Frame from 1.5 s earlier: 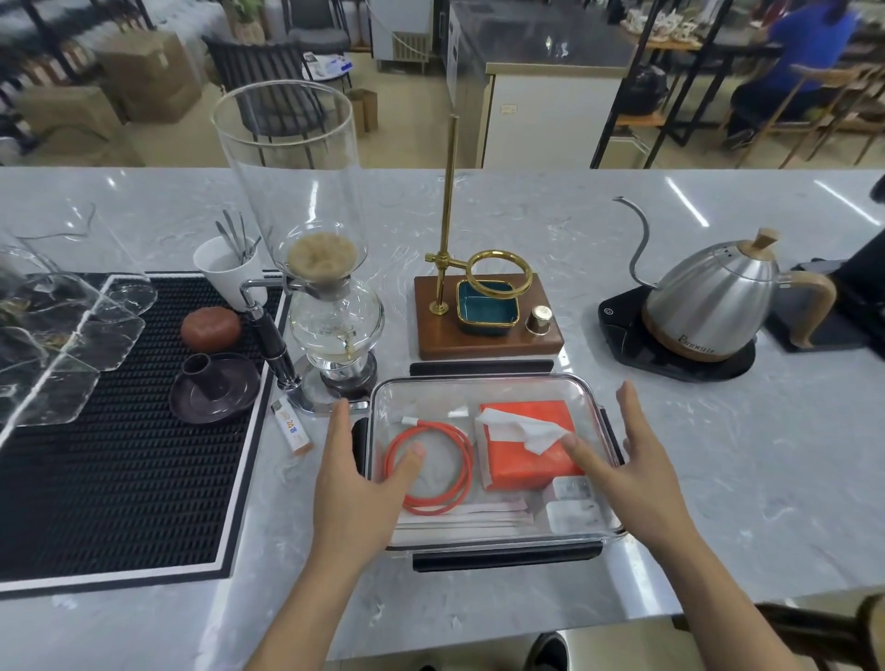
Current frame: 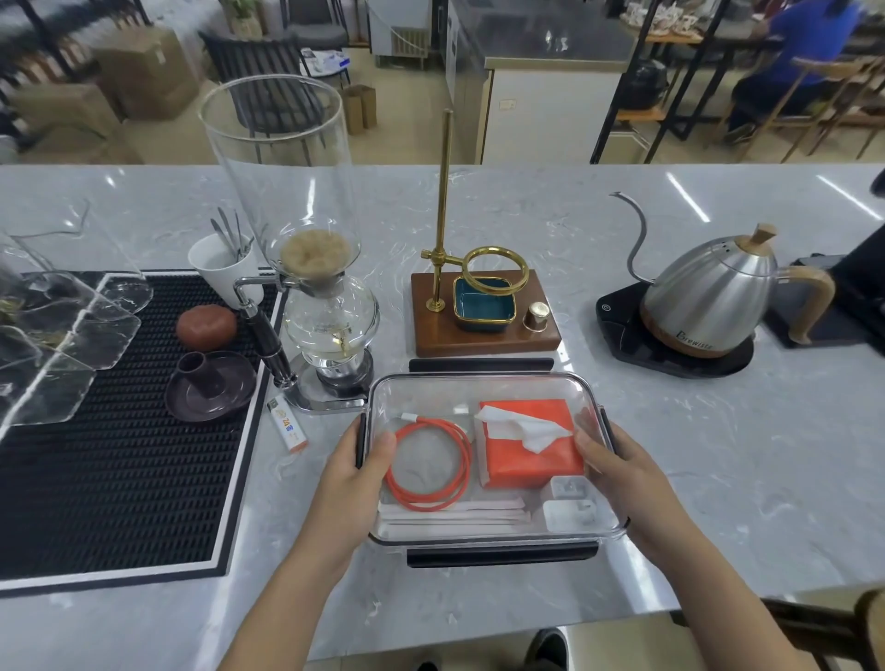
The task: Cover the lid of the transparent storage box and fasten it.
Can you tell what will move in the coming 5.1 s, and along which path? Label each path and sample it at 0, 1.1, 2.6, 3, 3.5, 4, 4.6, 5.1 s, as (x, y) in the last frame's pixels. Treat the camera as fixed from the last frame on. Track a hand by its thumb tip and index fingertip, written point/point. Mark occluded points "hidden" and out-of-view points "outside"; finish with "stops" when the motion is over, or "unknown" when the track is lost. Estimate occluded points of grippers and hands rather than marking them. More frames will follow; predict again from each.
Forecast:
left hand: (391, 431)/(399, 411) (503, 583)/(489, 471) (498, 567)/(489, 466) (503, 571)/(488, 471) (493, 511)/(474, 456) (369, 442)/(360, 423) (370, 437)/(363, 425) (370, 452)/(364, 436)
right hand: (573, 435)/(564, 412) (508, 395)/(503, 362) (501, 383)/(498, 362) (505, 386)/(502, 364) (552, 386)/(542, 383) (608, 428)/(607, 420) (608, 427)/(591, 430) (605, 419)/(592, 424)

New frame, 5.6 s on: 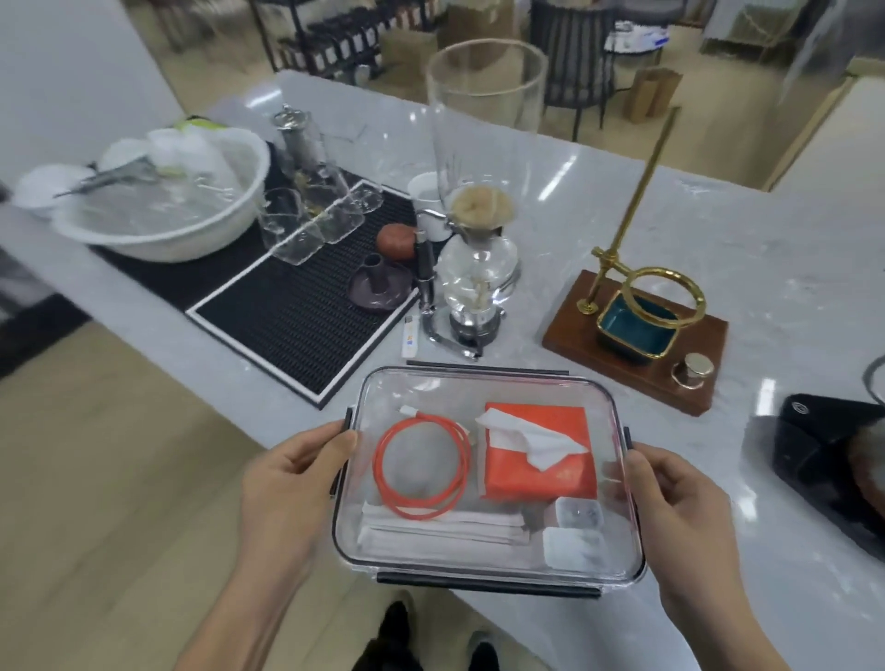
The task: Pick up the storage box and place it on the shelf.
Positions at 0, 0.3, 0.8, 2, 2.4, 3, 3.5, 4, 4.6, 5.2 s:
transparent storage box with black-latched lid: (488, 475) (374, 492) (37, 558) outside outside outside outside outside outside outside
left hand: (352, 436)/(350, 425) (220, 497)/(214, 484) outside outside outside outside outside outside outside outside
right hand: (631, 454)/(613, 451) (506, 426)/(491, 429) (185, 440)/(164, 457) outside outside outside outside outside outside outside

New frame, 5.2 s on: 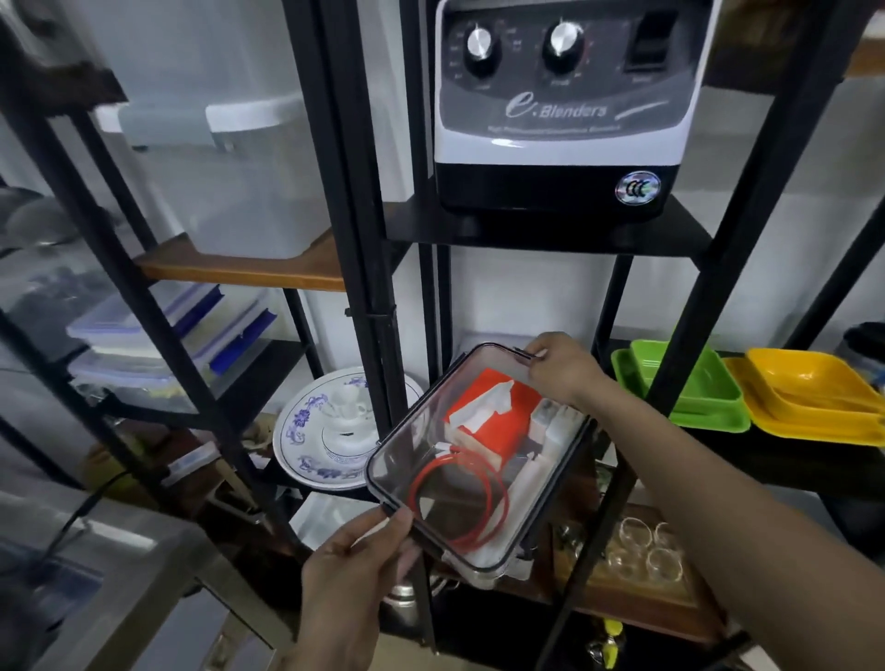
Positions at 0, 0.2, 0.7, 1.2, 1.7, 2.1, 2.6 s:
transparent storage box with black-latched lid: (480, 459) (486, 449) (497, 425) (500, 412) (500, 402) (504, 381) (508, 356)
left hand: (408, 522)/(399, 513) (438, 516)/(426, 514) (475, 494)/(449, 499) (483, 469)/(465, 492) (483, 459)/(477, 436) (479, 453)/(479, 418) (488, 393)/(491, 363)
right hand: (524, 362)/(530, 366) (528, 358)/(521, 360) (513, 348)/(506, 346) (495, 348)/(487, 335) (516, 468)/(520, 431) (518, 427)/(521, 395) (518, 399)/(522, 364)

